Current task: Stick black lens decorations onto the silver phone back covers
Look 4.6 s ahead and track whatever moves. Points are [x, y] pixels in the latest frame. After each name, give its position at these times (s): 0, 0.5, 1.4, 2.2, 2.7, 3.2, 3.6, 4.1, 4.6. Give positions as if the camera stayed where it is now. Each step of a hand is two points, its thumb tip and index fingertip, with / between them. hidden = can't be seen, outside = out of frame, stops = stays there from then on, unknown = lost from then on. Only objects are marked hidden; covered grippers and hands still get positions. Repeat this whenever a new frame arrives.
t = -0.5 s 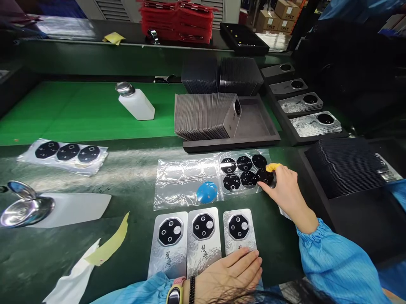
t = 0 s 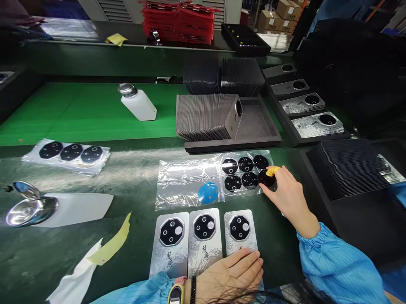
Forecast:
black octagonal lens decoration: [266, 177] [267, 178] [244, 221] [243, 226] [240, 229] stops
left hand: [257, 282]/[261, 270] [257, 281]/[261, 270] [248, 225]/[232, 227] [240, 244]/[236, 256] [238, 267]/[244, 249] [237, 269]/[243, 251] stops
right hand: [262, 179]/[263, 178] [264, 180]/[265, 178] [247, 227]/[243, 221] [244, 215]/[255, 210] [238, 219]/[249, 217] [237, 217]/[249, 217] [238, 215]/[245, 218] [240, 213]/[248, 220] [249, 215]/[249, 232]

